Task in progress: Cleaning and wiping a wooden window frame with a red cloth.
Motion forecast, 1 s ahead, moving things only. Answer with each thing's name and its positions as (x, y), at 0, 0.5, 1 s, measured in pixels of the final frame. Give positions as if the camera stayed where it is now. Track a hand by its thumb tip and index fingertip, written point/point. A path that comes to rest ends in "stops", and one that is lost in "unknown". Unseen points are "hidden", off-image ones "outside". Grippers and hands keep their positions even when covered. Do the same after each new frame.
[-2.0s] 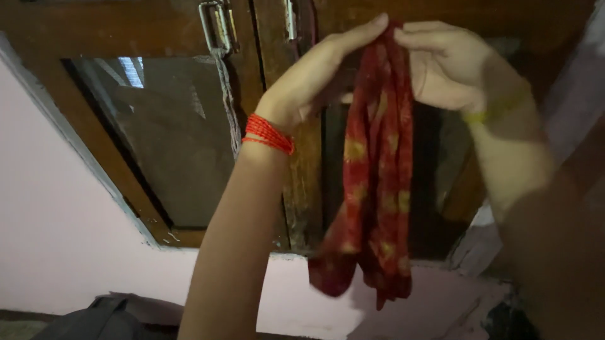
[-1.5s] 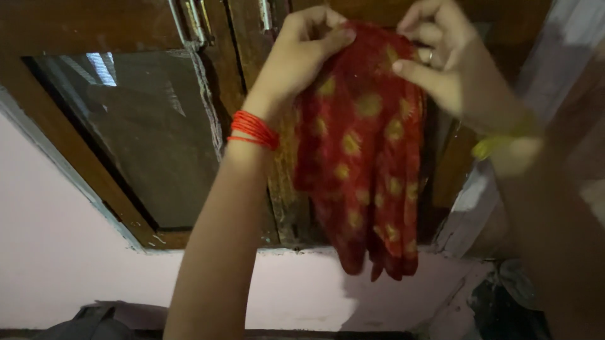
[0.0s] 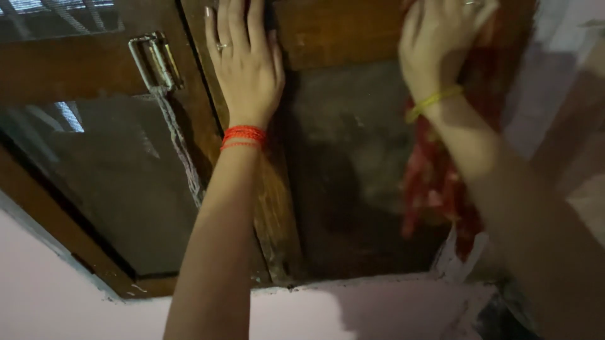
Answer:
red patterned cloth: (452, 132) (376, 118) (471, 157)
left hand: (271, 27)/outside (258, 39)/outside (261, 46)/outside
right hand: (424, 5)/outside (303, 24)/(300, 11) (487, 22)/(482, 14)

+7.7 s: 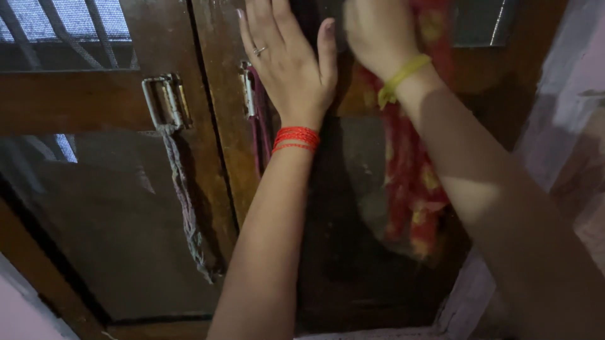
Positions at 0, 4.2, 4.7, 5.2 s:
red patterned cloth: (411, 132) (519, 215) (524, 194) (498, 209)
left hand: (327, 18)/outside (481, 65)/(464, 15) (490, 65)/(473, 12) (501, 76)/(488, 4)
right hand: (348, 9)/(354, 15) (507, 140)/(503, 125) (518, 70)/(523, 65) unknown

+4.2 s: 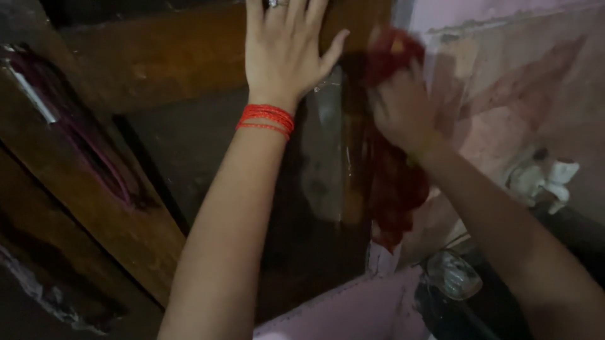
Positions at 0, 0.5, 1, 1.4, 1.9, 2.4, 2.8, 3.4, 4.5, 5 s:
red patterned cloth: (395, 151) (395, 133) (381, 151) (372, 162) (358, 249) (356, 282) (387, 280) outside outside outside
left hand: (342, 22)/outside (349, 22)/outside (359, 31)/outside (362, 129)/(347, 68) (329, 189)/(328, 182) (340, 232)/(340, 236) (400, 223)/(396, 222) outside outside outside
right hand: (376, 90)/(371, 77) (372, 25)/(375, 20) unknown

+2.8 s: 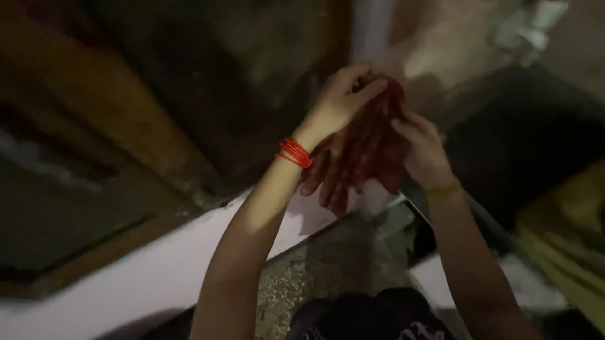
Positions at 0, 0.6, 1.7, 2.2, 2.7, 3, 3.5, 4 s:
red patterned cloth: (364, 142) (540, 194) (603, 279) (566, 297) (589, 302) outside outside (520, 189)
left hand: (384, 83)/(381, 83) outside/(601, 138) outside outside outside outside outside (599, 162)/(598, 160)
right hand: (396, 116)/(384, 107) (598, 196)/(578, 194) outside outside outside outside outside outside/(591, 150)

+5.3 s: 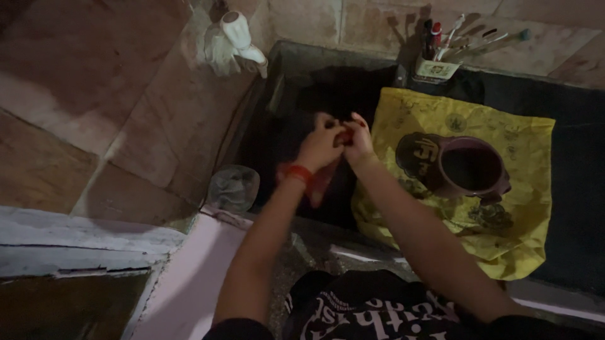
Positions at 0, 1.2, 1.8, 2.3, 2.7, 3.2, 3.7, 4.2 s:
red patterned cloth: (326, 165) (323, 179) (321, 184) (326, 180) (400, 162) (426, 163) (410, 168) (440, 169)
left hand: (342, 146)/(345, 130) (340, 158)/(344, 154) (339, 166)/(341, 169) (346, 164)/(346, 165) (417, 154)/(409, 129) (426, 162)/(416, 154) (432, 161)/(418, 156) (466, 145)/(481, 127)
right hand: (350, 120)/(353, 110) (342, 130)/(345, 124) (358, 124)/(352, 139) (357, 128)/(352, 136) (472, 140)/(476, 123) (486, 168)/(486, 160) (443, 182)/(440, 173) (456, 174)/(457, 161)

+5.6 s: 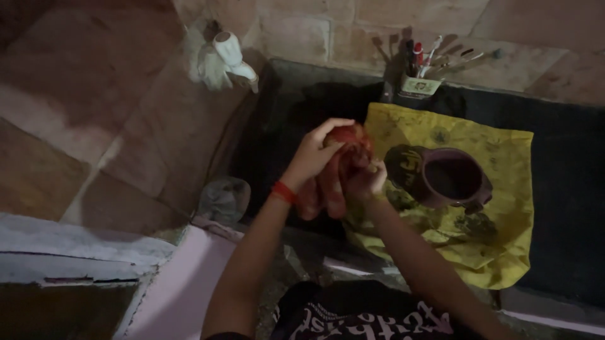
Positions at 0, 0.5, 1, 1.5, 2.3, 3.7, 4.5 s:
red patterned cloth: (336, 165) (316, 166) (321, 171) (313, 187) (311, 197) (323, 200) (321, 204)
left hand: (343, 141)/(352, 123) (313, 157)/(324, 143) (320, 175)/(321, 162) (321, 187)/(323, 175) (324, 197)/(322, 182) (340, 187)/(329, 185) (339, 189)/(330, 187)
right hand: (372, 159)/(356, 145) (362, 147)/(333, 148) (349, 144)/(338, 140) (336, 146)/(332, 148) (336, 143)/(340, 159) (355, 147)/(353, 165) (360, 150)/(347, 165)

